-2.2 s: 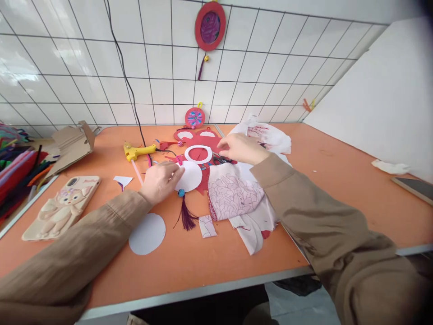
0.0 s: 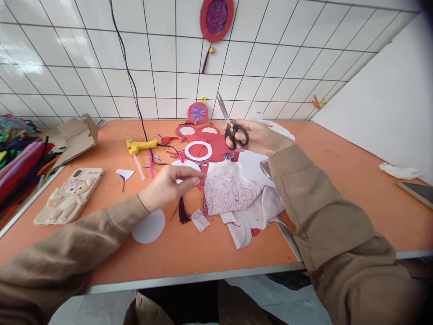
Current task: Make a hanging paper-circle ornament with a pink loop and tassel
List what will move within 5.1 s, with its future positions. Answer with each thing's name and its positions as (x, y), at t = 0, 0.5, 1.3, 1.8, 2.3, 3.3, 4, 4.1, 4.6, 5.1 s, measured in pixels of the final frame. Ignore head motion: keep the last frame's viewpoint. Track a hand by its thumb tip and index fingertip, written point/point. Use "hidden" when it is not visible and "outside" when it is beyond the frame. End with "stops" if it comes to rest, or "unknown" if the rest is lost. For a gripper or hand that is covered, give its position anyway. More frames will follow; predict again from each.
black-handled scissors: (231, 127) (252, 113) (226, 140) (227, 161) (229, 162) (228, 160) stops
plain white paper circle: (149, 227) (144, 223) (144, 201) stops
left hand: (199, 178)/(206, 178) (167, 230)/(158, 231) (219, 236)/(222, 223) (210, 214)/(210, 216) (210, 213)/(213, 216) (207, 210)/(211, 214) stops
right hand: (230, 136)/(224, 132) (256, 112)/(241, 122) (212, 138)/(216, 140) (218, 169)/(224, 164) stops

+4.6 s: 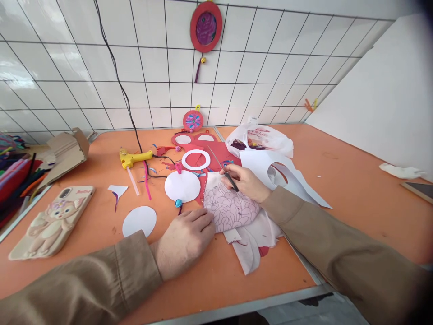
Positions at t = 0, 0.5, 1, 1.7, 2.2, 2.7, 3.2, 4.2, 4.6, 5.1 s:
black-handled scissors: (225, 172) (225, 173) (222, 173) (214, 177) (212, 179) (212, 179) (234, 165) (224, 179) stops
left hand: (208, 229)/(212, 232) (208, 229)/(212, 233) (206, 225)/(212, 231) (217, 218)/(214, 227) (215, 220)/(214, 228) (217, 219)/(215, 228) (219, 217)/(230, 217) (221, 223)/(236, 227) (222, 224)/(235, 229) (224, 222)/(237, 224)
right hand: (219, 179)/(222, 176) (219, 179)/(222, 176) (218, 182)/(221, 175) (218, 186)/(214, 179) (218, 185)/(210, 178) (220, 186)/(210, 179) (222, 172)/(227, 162) (215, 187)/(217, 177) stops

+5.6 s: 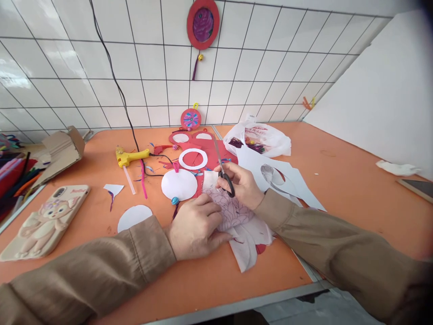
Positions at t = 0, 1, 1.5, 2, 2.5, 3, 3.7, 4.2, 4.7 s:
black-handled scissors: (223, 172) (228, 176) (261, 143) (252, 147) (236, 167) (228, 182) (233, 170) (238, 164) (237, 168)
pink patterned fabric: (231, 207) (220, 187) (233, 170) (228, 175) (224, 194) (216, 196) (223, 196) (225, 195) (226, 198)
small frayed pale fabric scrap: hidden hidden hidden hidden hidden (224, 214) (224, 216) (221, 236) (221, 236)
left hand: (231, 231)/(220, 227) (211, 183)/(204, 204) (200, 183)/(205, 177) (236, 248)/(237, 258) (212, 185)/(202, 194) (214, 186)/(199, 192) (215, 190)/(208, 193) (217, 188)/(206, 189) (218, 194)/(203, 187)
right hand: (215, 180)/(215, 173) (223, 189)/(220, 176) (240, 150)/(250, 145) (234, 156)/(243, 150) (230, 178)/(227, 169) (217, 207)/(220, 185) (219, 187)/(223, 170) (225, 178)/(228, 166) (224, 184)/(226, 170)

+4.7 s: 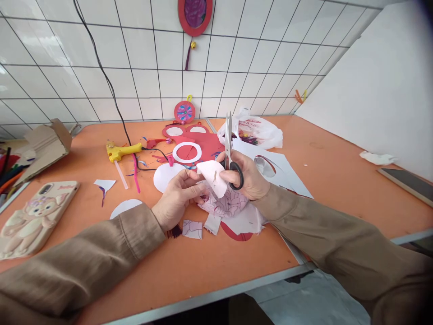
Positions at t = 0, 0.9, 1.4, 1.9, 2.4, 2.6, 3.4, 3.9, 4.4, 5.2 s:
black-handled scissors: (229, 159) (235, 151) (256, 135) (224, 160) (216, 163) (230, 154) (237, 146) (220, 162) (229, 154) (230, 154)
pink patterned fabric: (219, 190) (222, 189) (227, 188) (223, 192) (221, 190) (221, 186) (225, 189) (225, 191) (221, 185) (215, 178)
left hand: (210, 185)/(197, 180) (212, 185)/(200, 191) (208, 184)/(205, 198) (213, 216)/(211, 229) (203, 201)/(205, 202) (201, 199)/(203, 185) (226, 234)/(228, 237) (217, 210)/(214, 208) (206, 185)/(193, 202) (196, 176)/(191, 175)
right hand: (217, 175)/(219, 162) (219, 166)/(224, 155) (237, 142)/(247, 136) (217, 169)/(216, 159) (219, 169)/(210, 160) (224, 160)/(221, 148) (229, 154)/(229, 142) (217, 170)/(211, 162) (227, 160)/(225, 151) (229, 157)/(233, 156)

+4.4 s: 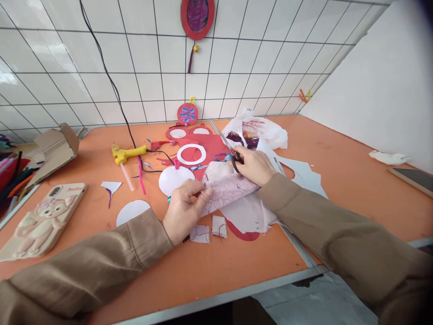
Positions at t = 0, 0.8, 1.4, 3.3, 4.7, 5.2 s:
black-handled scissors: (233, 155) (234, 155) (233, 156) (203, 214) stops
pink patterned fabric: (226, 187) (220, 180) (229, 185) (229, 189) (228, 179) (217, 161)
left hand: (211, 187)/(199, 204) (201, 178)/(196, 177) (217, 187)/(212, 195) (225, 208)/(210, 210) (222, 188)/(212, 191) (201, 158)/(196, 168)
right hand: (231, 161)/(229, 152) (233, 158)/(237, 157) (230, 160)/(234, 158) (235, 154)/(238, 160) (222, 166)/(221, 166) (221, 140)/(213, 130)

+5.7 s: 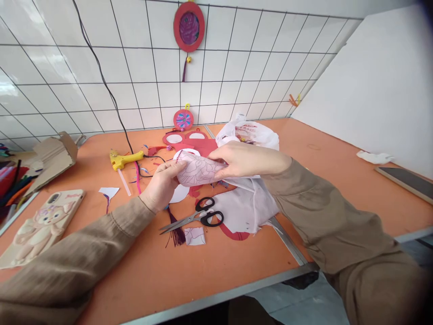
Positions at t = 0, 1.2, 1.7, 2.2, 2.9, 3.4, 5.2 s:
pink patterned fabric: (203, 169) (207, 176) (207, 173) (206, 172) (206, 168) (204, 161) (215, 162)
left hand: (191, 160)/(191, 170) (197, 172)/(193, 174) (192, 163)/(180, 175) (186, 164)/(182, 173) (186, 162)/(178, 171) (181, 152)/(177, 165) (188, 163)/(182, 163)
right hand: (216, 170)/(231, 166) (226, 166)/(234, 167) (227, 163)/(234, 162) (216, 167)/(227, 163) (221, 159)/(228, 157) (223, 152)/(228, 151) (225, 145)/(222, 148)

